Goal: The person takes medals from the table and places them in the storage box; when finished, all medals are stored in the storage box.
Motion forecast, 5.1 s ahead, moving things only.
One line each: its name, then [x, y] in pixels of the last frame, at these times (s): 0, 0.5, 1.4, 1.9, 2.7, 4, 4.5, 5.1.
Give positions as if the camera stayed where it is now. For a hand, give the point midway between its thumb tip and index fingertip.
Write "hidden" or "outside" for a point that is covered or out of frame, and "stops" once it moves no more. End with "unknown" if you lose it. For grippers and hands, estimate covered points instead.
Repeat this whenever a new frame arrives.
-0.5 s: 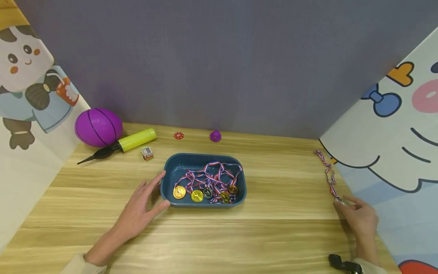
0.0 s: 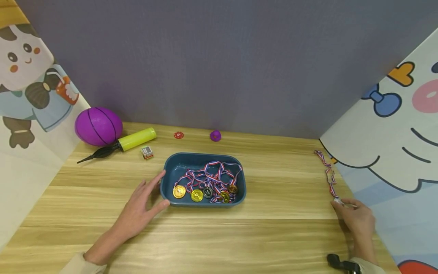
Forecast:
silver medal with striped ribbon: [339, 202] [326, 196] [305, 182] [305, 172] [298, 151] [276, 141] [230, 166] hidden
right hand: [343, 204] [329, 198] [309, 183] [309, 173] [303, 152] [278, 142] [231, 169] unknown

